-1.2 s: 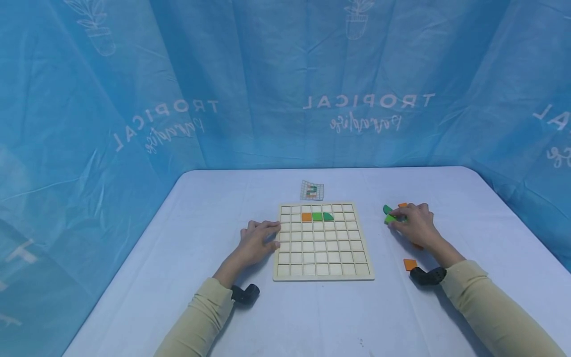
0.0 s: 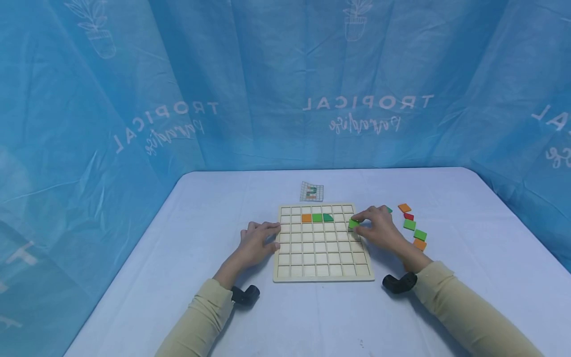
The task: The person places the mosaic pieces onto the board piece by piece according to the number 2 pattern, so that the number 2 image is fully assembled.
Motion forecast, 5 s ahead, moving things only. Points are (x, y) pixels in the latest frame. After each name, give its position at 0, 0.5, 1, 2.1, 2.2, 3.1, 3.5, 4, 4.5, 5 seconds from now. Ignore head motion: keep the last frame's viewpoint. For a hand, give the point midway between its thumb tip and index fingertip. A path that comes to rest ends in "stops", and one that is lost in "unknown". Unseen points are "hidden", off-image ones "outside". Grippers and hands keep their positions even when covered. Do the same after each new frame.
light green square tile: (353, 224) (339, 226) (332, 225) stops
right hand: (347, 224) (331, 226) (324, 224) (321, 223) (321, 224) (322, 223) (322, 223) (327, 222) (343, 223) (363, 216)

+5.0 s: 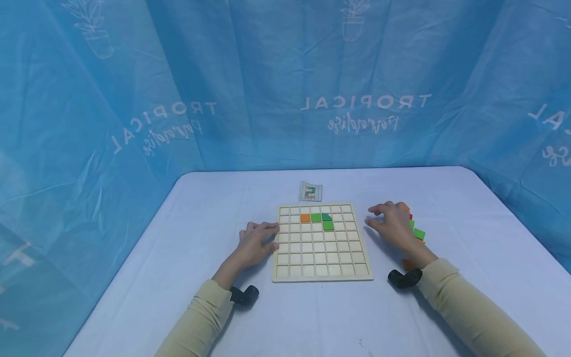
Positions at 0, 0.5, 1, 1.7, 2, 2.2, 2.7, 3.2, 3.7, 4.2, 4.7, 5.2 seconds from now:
dark green quarter-circle tile: (385, 209) (385, 209) (386, 209) (385, 210) (381, 213) (378, 218) (376, 224) (376, 223) (374, 224) (374, 225) (366, 222) (346, 227)
right hand: (361, 215) (378, 212) (382, 211) (381, 211) (378, 215) (376, 219) (375, 223) (374, 224) (365, 223) (365, 224) (356, 222) (336, 227)

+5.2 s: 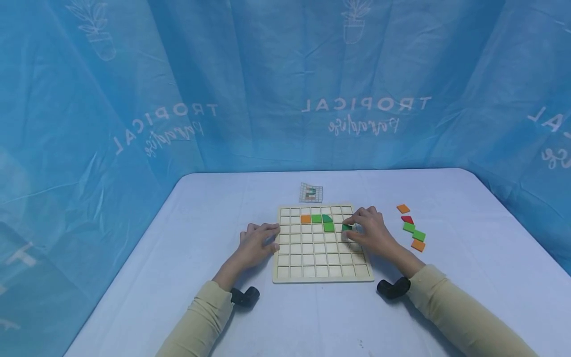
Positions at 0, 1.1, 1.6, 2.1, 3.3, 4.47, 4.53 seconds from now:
dark green quarter-circle tile: (347, 228) (330, 235) stops
right hand: (336, 228) (319, 236) (319, 235) (319, 235) (385, 228) (421, 238) (420, 238)

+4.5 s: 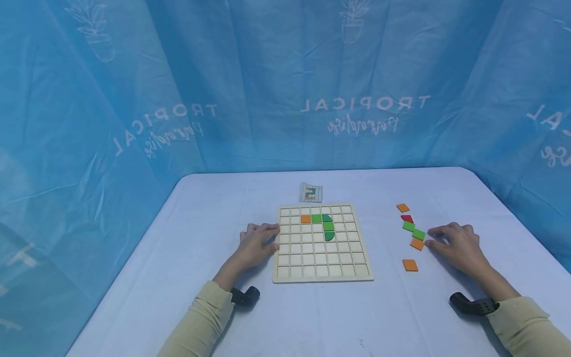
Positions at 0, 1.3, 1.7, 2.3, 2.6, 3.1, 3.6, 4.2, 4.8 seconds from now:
light green square tile: (418, 234) (419, 231) (406, 230) (372, 231) (354, 232) (334, 235) (322, 235) stops
right hand: (420, 237) (415, 234) (402, 232) (369, 232) (350, 232) (330, 234) (318, 234) (313, 235) (313, 235)

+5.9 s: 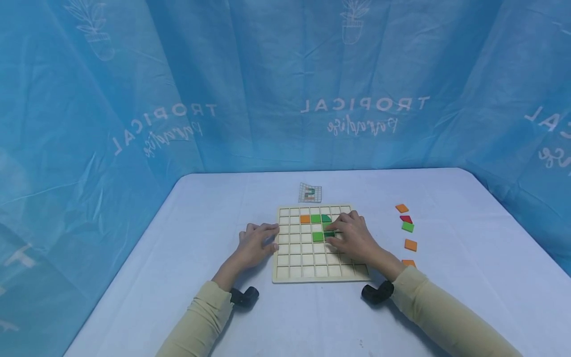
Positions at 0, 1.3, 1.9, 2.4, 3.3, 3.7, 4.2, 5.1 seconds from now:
red quarter-circle tile: (406, 218) (406, 218) (406, 218) (406, 218) (402, 217) (399, 219) (399, 219) (356, 225)
right hand: (320, 235) (381, 225) (407, 219) (408, 218) (392, 217) (395, 220) (395, 220) (353, 225)

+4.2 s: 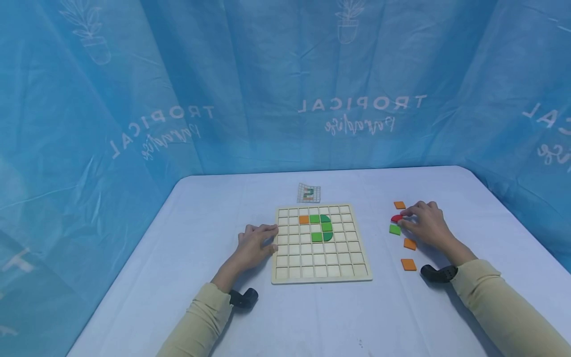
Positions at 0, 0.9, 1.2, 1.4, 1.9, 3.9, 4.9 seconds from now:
red quarter-circle tile: (397, 218) (355, 225) (341, 228) (333, 229) (318, 229) (305, 238) (306, 238)
right hand: (393, 219) (352, 225) (338, 227) (330, 229) (314, 230) (301, 236) (322, 233)

